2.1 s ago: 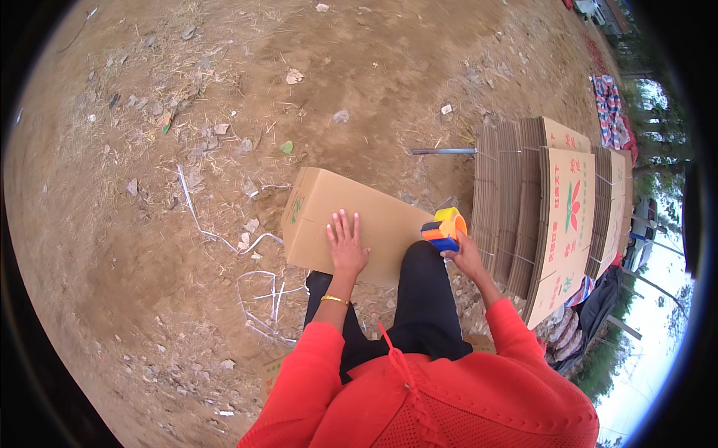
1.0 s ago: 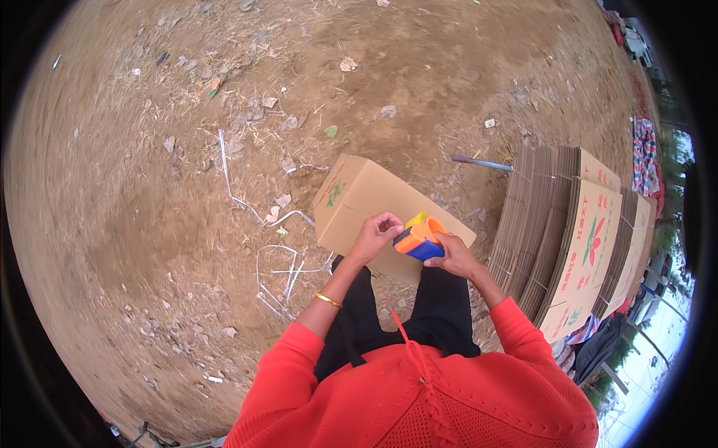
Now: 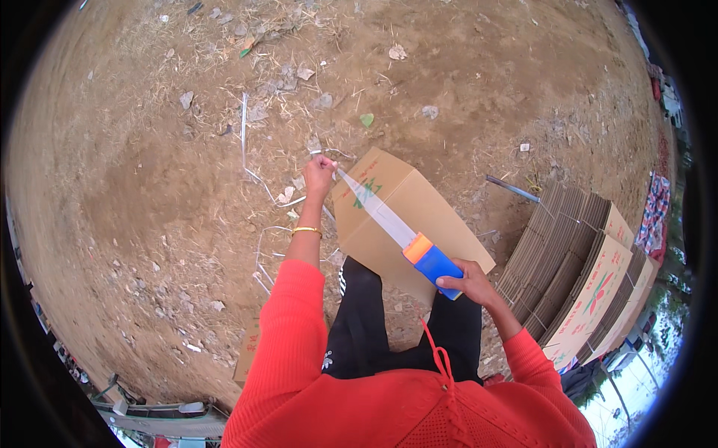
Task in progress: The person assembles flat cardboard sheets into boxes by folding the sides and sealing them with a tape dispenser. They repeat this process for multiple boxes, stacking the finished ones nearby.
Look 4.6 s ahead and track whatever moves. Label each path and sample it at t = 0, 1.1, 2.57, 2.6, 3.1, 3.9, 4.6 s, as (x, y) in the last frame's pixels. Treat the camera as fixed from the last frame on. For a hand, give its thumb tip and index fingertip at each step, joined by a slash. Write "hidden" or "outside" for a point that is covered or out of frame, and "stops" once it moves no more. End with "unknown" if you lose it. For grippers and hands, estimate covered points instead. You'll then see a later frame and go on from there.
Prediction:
taped cardboard box: (404, 224) (408, 217) (421, 224) (421, 224) (441, 232) (466, 251) (498, 248)
orange and blue tape dispenser: (432, 264) (427, 267) (421, 260) (420, 257) (432, 262) (462, 299) (449, 284)
left hand: (335, 163)/(330, 166) (361, 191)/(354, 181) (408, 218)/(398, 189) (409, 222)/(402, 192) (402, 219)/(398, 190) (419, 243)/(412, 216) (435, 243)/(435, 214)
right hand: (439, 283)/(438, 271) (432, 284)/(436, 276) (420, 265)/(435, 268) (418, 264)/(434, 268) (432, 270)/(444, 270) (461, 307)/(468, 303) (450, 298)/(454, 288)

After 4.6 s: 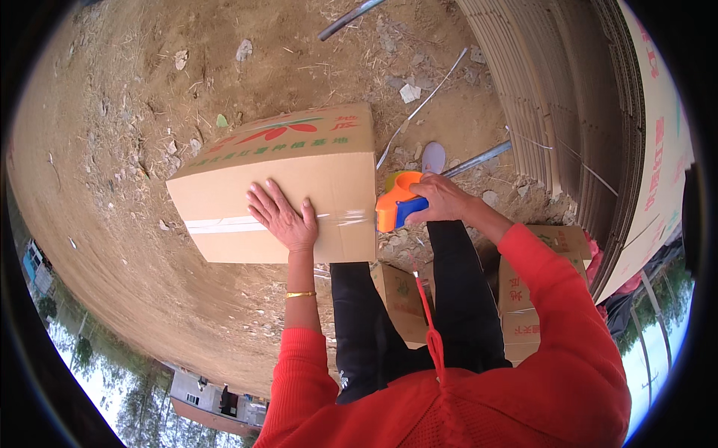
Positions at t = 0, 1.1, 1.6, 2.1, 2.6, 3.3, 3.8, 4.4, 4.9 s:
taped cardboard box: (286, 190) hidden (307, 183) (289, 183) (281, 189) (276, 174) (267, 128) (232, 151) (232, 151)
orange and blue tape dispenser: (402, 202) (398, 184) (394, 192) (389, 162) (399, 163) (389, 100) (283, 17) (278, 191) (294, 199)
right hand: (413, 221)/(420, 196) (379, 191)/(388, 192) (376, 186)/(381, 189) (374, 166)/(392, 168) (385, 172)/(400, 175) (372, 115)/(405, 111) (282, 42)/(312, 15) (295, 230)/(303, 178) (310, 238)/(323, 185)

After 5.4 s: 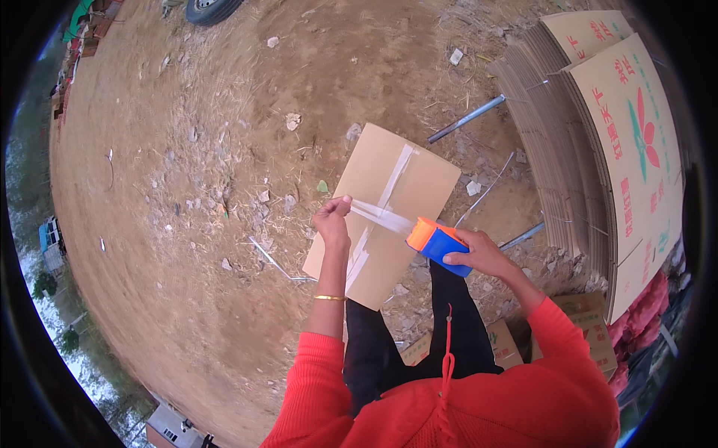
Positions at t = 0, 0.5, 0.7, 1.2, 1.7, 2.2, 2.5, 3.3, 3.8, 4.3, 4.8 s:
taped cardboard box: (381, 213) (381, 213) (381, 213) (386, 203) (374, 189) (400, 194) (402, 194) (386, 198) (380, 199) (372, 201) (363, 223)
orange and blue tape dispenser: (440, 245) (450, 251) (450, 249) (460, 253) (457, 252) (452, 250) (448, 251) (432, 226) (431, 240) (437, 218) (447, 222)
left hand: (348, 197)/(347, 198) (307, 152)/(307, 155) (326, 161)/(324, 164) (368, 179)/(366, 180) (362, 167)/(368, 167) (348, 155)/(356, 163) (365, 169)/(347, 166) (335, 158)/(326, 173) (343, 162)/(325, 171) (326, 154)/(331, 165) (320, 184)/(319, 188)
right hand: (447, 259)/(448, 238) (455, 266)/(460, 256) (452, 261)/(460, 254) (462, 265)/(468, 257) (458, 263)/(465, 253) (454, 260)/(462, 251) (453, 264)/(461, 253) (431, 235)/(435, 228) (415, 228)/(418, 235) (426, 212)/(437, 224) (430, 215)/(441, 223)

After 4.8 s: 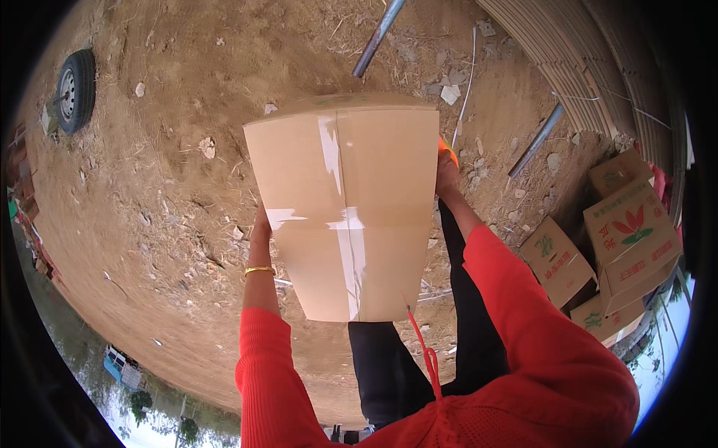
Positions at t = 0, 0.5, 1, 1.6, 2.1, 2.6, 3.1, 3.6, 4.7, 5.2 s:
taped cardboard box: (346, 211) (363, 201) (363, 201) (363, 201) (364, 197) (326, 224) (330, 233) (345, 218) (356, 205) (346, 197)
orange and blue tape dispenser: (447, 153) (458, 246) (394, 314) (379, 331) (394, 325) (396, 312) (425, 299) (445, 253) (424, 239) (419, 209)
left hand: (273, 197)/(277, 198) (401, 247)/(394, 211) (306, 269)/(308, 266) (293, 212)/(295, 214) (334, 211)/(312, 200) (309, 232)/(319, 214) (313, 238)/(300, 232) (273, 250)/(280, 252) (274, 247)/(276, 251) (259, 239)/(275, 233)
right hand: (421, 156)/(439, 157) (463, 278)/(479, 245) (400, 334)/(414, 303) (378, 350)/(395, 326) (393, 344)/(413, 324) (396, 331)/(418, 310) (428, 315)/(442, 292) (453, 271)/(456, 249) (402, 232)/(411, 236) (407, 211)/(423, 218)

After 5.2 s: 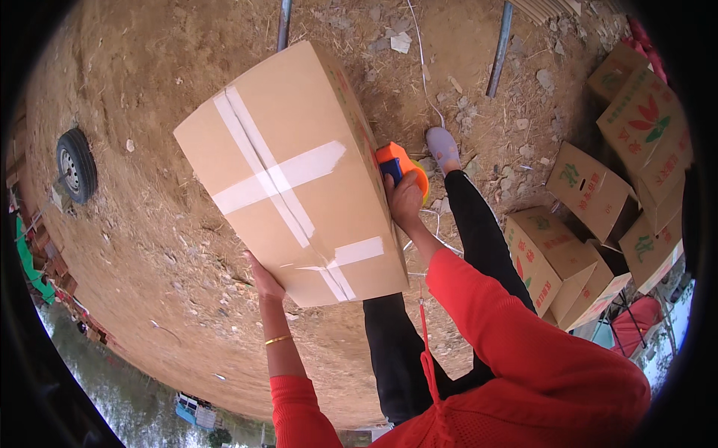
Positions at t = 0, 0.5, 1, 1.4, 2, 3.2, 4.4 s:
taped cardboard box: (297, 179) (327, 165) (499, 349) (595, 364) (628, 364) (599, 329) hidden
orange and blue tape dispenser: (399, 169) (436, 192) hidden hidden hidden (559, 322) hidden
left hand: (248, 251)/(268, 242) (260, 275)/(274, 268) outside/(384, 296) unknown
right hand: (387, 176)/(407, 177) (398, 188)/(416, 185) (396, 239)/(404, 237) (440, 279)/(432, 276) (589, 323)/(589, 312) (561, 325)/(555, 320) unknown

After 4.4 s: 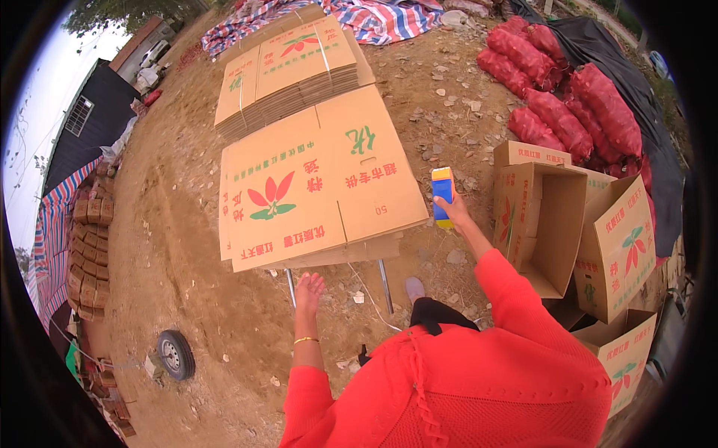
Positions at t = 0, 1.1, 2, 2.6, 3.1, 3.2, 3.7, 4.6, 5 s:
orange and blue tape dispenser: (443, 196) (445, 215) (414, 194) (346, 225) (316, 244) (315, 244) (282, 268) (283, 277) (283, 278)
flat printed cardboard sheet: (320, 179) (330, 193) (330, 217) (323, 220) stops
left hand: (306, 274)/(308, 272) (331, 285)/(331, 286) (329, 300)/(330, 299) (332, 307)/(336, 304) (323, 333)/(324, 335) (308, 333)/(309, 335) (254, 275)/(261, 269) (261, 277)/(265, 278) (273, 280)/(275, 282)
right hand: (434, 195)/(437, 191) (442, 219)/(445, 215) (414, 202)/(416, 198) (349, 236)/(354, 228) (320, 255)/(323, 243) (318, 256)/(321, 244) (289, 278)/(295, 262) (287, 286)/(295, 270) (280, 281)/(292, 273)

